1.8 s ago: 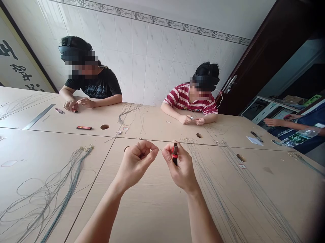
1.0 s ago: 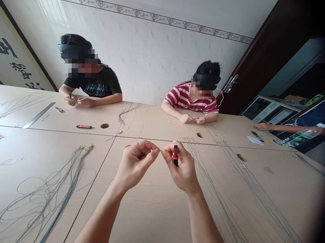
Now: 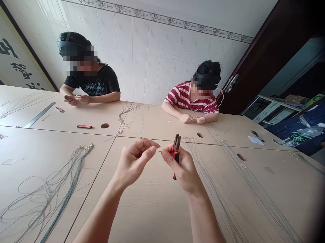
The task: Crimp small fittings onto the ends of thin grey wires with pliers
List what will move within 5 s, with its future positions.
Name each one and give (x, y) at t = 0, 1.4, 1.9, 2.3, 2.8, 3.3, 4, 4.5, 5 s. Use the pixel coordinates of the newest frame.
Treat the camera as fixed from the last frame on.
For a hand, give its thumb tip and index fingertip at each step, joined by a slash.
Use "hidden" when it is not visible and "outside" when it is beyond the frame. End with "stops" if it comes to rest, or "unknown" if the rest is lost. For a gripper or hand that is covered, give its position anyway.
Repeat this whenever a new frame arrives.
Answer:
red and black pliers: (176, 153) (178, 151) (175, 149) (169, 136) (166, 134) (168, 134) (168, 136) (171, 136) (171, 137)
thin grey wire: (159, 152) (159, 150) (159, 147) (156, 136) stops
left hand: (154, 147)/(157, 152) (153, 145)/(158, 148) (156, 147)/(154, 154) (151, 136)/(153, 141) (152, 134)/(152, 139) (153, 135)/(152, 140) (151, 133)/(150, 138) (153, 138)/(152, 143) (151, 136)/(153, 139)
right hand: (163, 150)/(166, 160) (164, 149)/(168, 159) (162, 147)/(165, 156) (159, 136)/(161, 142) (157, 133)/(159, 139) (157, 133)/(159, 139) (157, 135)/(159, 141) (160, 134)/(163, 141) (160, 134)/(162, 142)

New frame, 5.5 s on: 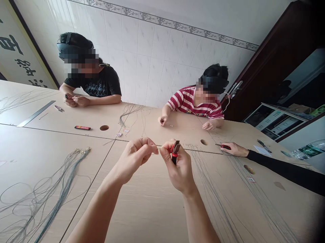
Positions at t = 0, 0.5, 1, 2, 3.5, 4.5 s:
left hand: (154, 147)/(153, 154) (155, 146)/(145, 153) (156, 147)/(150, 153) (157, 147)/(158, 156) stops

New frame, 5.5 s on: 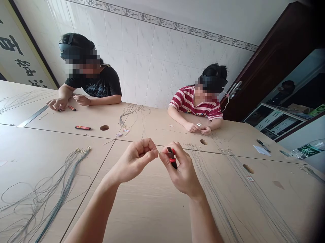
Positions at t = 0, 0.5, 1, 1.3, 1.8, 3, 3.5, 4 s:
red and black pliers: (172, 158) (174, 153) (177, 153) (177, 154) (175, 153) (180, 153) (214, 143) (186, 152)
thin grey wire: (158, 154) (161, 153) (162, 153) (163, 154) (162, 152) (163, 151) (184, 143) (169, 151)
left hand: (156, 151)/(152, 158) (158, 152)/(154, 160) (159, 154)/(160, 155) (160, 153)/(159, 156) (157, 152)/(157, 158) (150, 142)/(153, 138) unknown
right hand: (163, 154)/(165, 160) (162, 152)/(165, 162) (164, 151)/(168, 162) (164, 152)/(167, 163) (163, 153)/(166, 159) (169, 150)/(173, 159) (202, 138)/(203, 145) (177, 150)/(181, 157)

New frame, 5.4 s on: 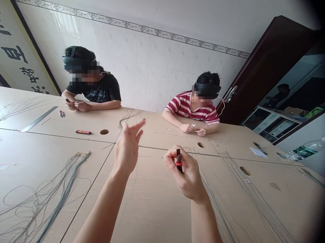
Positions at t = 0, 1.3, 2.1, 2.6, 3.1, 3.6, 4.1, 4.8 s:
red and black pliers: (179, 161) (177, 159) (175, 159) (173, 160) (169, 153) (163, 155) stops
thin grey wire: (155, 157) (163, 152) (161, 155) (161, 155) (154, 148) (157, 149) (158, 150) (160, 151)
left hand: (125, 124)/(146, 124) (157, 142)/(162, 158) (158, 152)/(155, 162) (157, 154)/(155, 163) (149, 147)/(148, 155) (153, 149)/(153, 157) (155, 151)/(155, 158) (159, 153)/(147, 165)
right hand: (168, 156)/(171, 165) (168, 155)/(169, 162) (165, 155)/(168, 162) (165, 156)/(166, 161) (165, 152)/(165, 156) (164, 160)/(161, 159) (162, 157)/(163, 161) (160, 155)/(163, 162)

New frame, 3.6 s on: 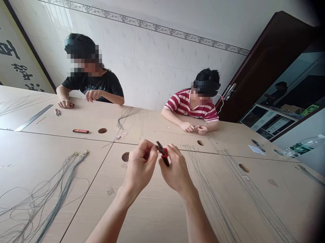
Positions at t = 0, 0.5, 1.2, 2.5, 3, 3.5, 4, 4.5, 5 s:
red and black pliers: (164, 154) (164, 153) (164, 153) (154, 156) (162, 155) (164, 157) (168, 158) (171, 162) (172, 163)
thin grey wire: (157, 148) (159, 149) (160, 150) (149, 153) (148, 153) (150, 158) (153, 157) (154, 159) (155, 161)
left hand: (153, 148)/(154, 156) (156, 150)/(155, 158) (160, 152)/(147, 165) (147, 154)/(147, 159) (143, 152)/(142, 159) (147, 158)/(146, 164) (148, 159)/(149, 166) (151, 161)/(153, 165) (152, 163)/(155, 165)
right hand: (164, 159)/(161, 158) (162, 157)/(164, 160) (160, 154)/(164, 161) (154, 160)/(151, 161) (151, 154)/(150, 157) (151, 159)/(152, 163) (157, 157)/(159, 165) (156, 163)/(156, 163) (156, 164)/(159, 168)

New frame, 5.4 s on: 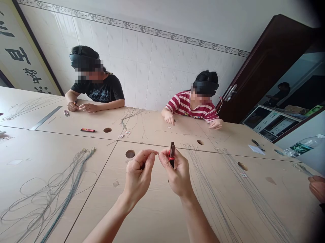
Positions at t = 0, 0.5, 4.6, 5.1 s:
red and black pliers: (172, 156) (171, 161) hidden (179, 137)
thin grey wire: (158, 154) (158, 157) hidden (195, 186)

